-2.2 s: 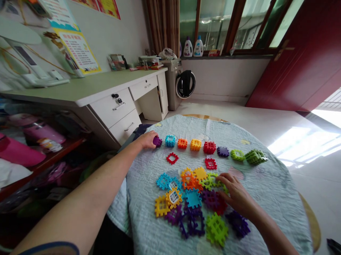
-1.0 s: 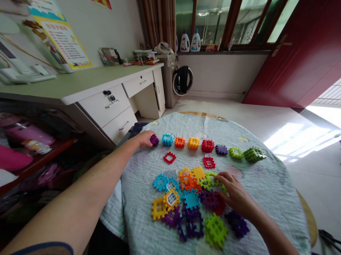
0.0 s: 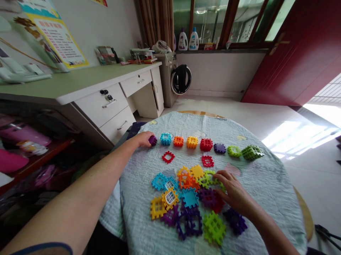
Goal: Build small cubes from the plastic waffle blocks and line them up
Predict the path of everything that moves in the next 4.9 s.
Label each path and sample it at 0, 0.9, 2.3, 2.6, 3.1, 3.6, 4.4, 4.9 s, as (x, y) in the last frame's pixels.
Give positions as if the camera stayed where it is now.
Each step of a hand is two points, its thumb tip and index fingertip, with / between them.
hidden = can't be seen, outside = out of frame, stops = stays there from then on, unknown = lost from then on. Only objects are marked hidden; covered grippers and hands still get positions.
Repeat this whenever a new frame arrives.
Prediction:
orange waffle blocks: (188, 181) (188, 181) (188, 181) (188, 181) (197, 182) (197, 181) (197, 178) (196, 181)
yellow open-frame waffle block: (183, 174) (183, 174) (183, 174) (183, 174) (183, 174) (183, 174) (187, 173) (178, 169)
yellow block with white window: (170, 198) (170, 198) (170, 198) (170, 198) (170, 198) (170, 198) (170, 198) (175, 193)
left hand: (151, 146)/(154, 139) (150, 145)/(155, 140) (165, 169)/(166, 168) (164, 169)/(166, 168) (164, 169)/(166, 168) (166, 169)/(166, 168) (186, 177)/(192, 171) (183, 173)/(183, 161)
right hand: (218, 189)/(211, 178) (219, 189)/(210, 178) (200, 184)/(196, 177) (186, 186)/(180, 175) (208, 175)/(206, 167) (202, 180)/(198, 174) (196, 184)/(195, 172) (195, 180)/(198, 188)

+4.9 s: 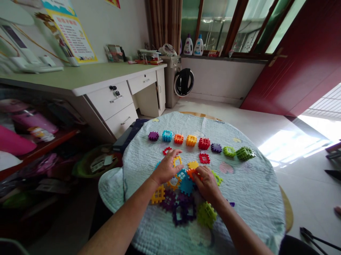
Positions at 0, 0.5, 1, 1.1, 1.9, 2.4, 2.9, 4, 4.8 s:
orange waffle blocks: (193, 174) (197, 169) (201, 172) (199, 173) (201, 176) (200, 173) (199, 174) (186, 142) (178, 136)
left hand: (182, 165)/(183, 155) (185, 172)/(186, 171) (178, 168)/(183, 161) (175, 165)/(179, 157) (152, 153)/(152, 150) stops
right hand: (192, 172)/(195, 180) (197, 168)/(196, 173) (207, 165)/(202, 165) (205, 168)/(198, 167) (210, 184)/(197, 168) (204, 180)/(196, 167) (204, 182)/(194, 166) (185, 148)/(184, 139) (177, 142)/(179, 136)

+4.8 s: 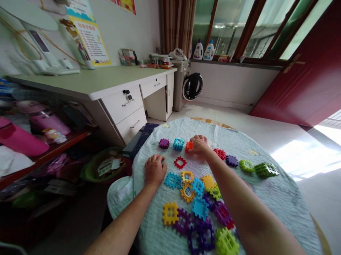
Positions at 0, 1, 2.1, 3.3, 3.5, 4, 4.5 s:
right hand: (190, 152)/(191, 144) (204, 161)/(202, 151) (228, 189)/(223, 185) (209, 166)/(210, 169) (220, 170)/(227, 172) (216, 172)/(222, 173) (215, 174)/(217, 172)

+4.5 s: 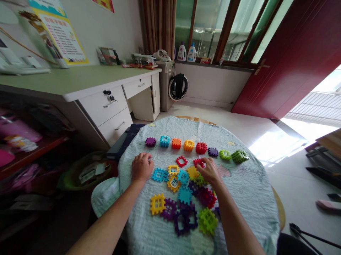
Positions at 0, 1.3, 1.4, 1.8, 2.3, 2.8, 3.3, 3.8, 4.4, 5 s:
red open-frame waffle block: (181, 161) (180, 161) (180, 161) (181, 161) (204, 144) stops
red waffle block: (199, 163) (180, 159) (180, 159) (181, 159) (204, 142) stops
right hand: (198, 164)/(200, 163) (178, 161)/(184, 160) (178, 162)/(184, 160) (180, 163)/(184, 159) (205, 148)/(203, 141) (202, 150)/(201, 143) (203, 149)/(202, 137) (220, 183)/(216, 173) (217, 189)/(213, 180) (196, 175)/(193, 172)

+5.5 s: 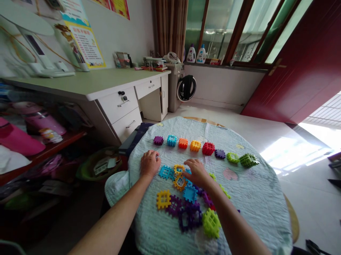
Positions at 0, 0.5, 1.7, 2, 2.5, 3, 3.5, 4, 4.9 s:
solid yellow waffle block: (198, 174) (198, 176) (198, 172) (200, 146) (195, 143) stops
yellow open-frame waffle block: (180, 169) (192, 159) (198, 171) (199, 147) (194, 144) (194, 144) (196, 144) hidden hidden
right hand: (184, 173)/(183, 165) (190, 165)/(187, 154) (200, 178)/(197, 171) (200, 153)/(199, 145) (197, 148)/(197, 143) (197, 149)/(196, 144) (208, 169)/(205, 157) (228, 193)/(220, 186) (218, 186)/(213, 185)

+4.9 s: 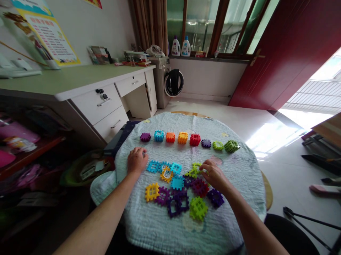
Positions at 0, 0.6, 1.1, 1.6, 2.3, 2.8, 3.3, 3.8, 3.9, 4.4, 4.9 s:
yellow block with white window: (167, 174) (167, 174) (167, 174) (168, 175) (166, 166) stops
yellow grid waffle block: (152, 192) (152, 192) (152, 192) (155, 183) (160, 173) stops
lime green waffle blocks: (198, 208) (197, 207) (196, 201) (200, 182) (199, 175) (195, 182) (193, 180) (193, 180) (193, 180) (193, 180) (200, 172)
solid light blue waffle block: (177, 183) (177, 183) (177, 183) (178, 182) (178, 170) stops
purple waffle block: (163, 196) (163, 196) (163, 196) (164, 190) (165, 183) stops
dark violet waffle frames: (178, 203) (178, 203) (178, 203) (178, 201) (180, 179) stops
purple grid waffle block: (200, 186) hidden hidden (205, 168) (206, 163) (206, 164) (207, 162) (208, 160) stops
solid red waffle block: (204, 191) hidden hidden hidden hidden hidden (205, 171) (209, 171) stops
left hand: (145, 154)/(146, 152) (144, 154)/(146, 152) (151, 160)/(150, 155) (179, 218)/(174, 183) (166, 173)/(162, 160) (149, 157)/(147, 154) stops
right hand: (204, 172)/(199, 172) (197, 215)/(188, 185) (195, 217)/(186, 183) (200, 193)/(197, 179) (202, 183)/(198, 171) (197, 193)/(194, 179) (207, 171)/(200, 167) (214, 169)/(205, 162) (210, 169)/(204, 162) (203, 185)/(192, 173) (204, 169)/(200, 164)

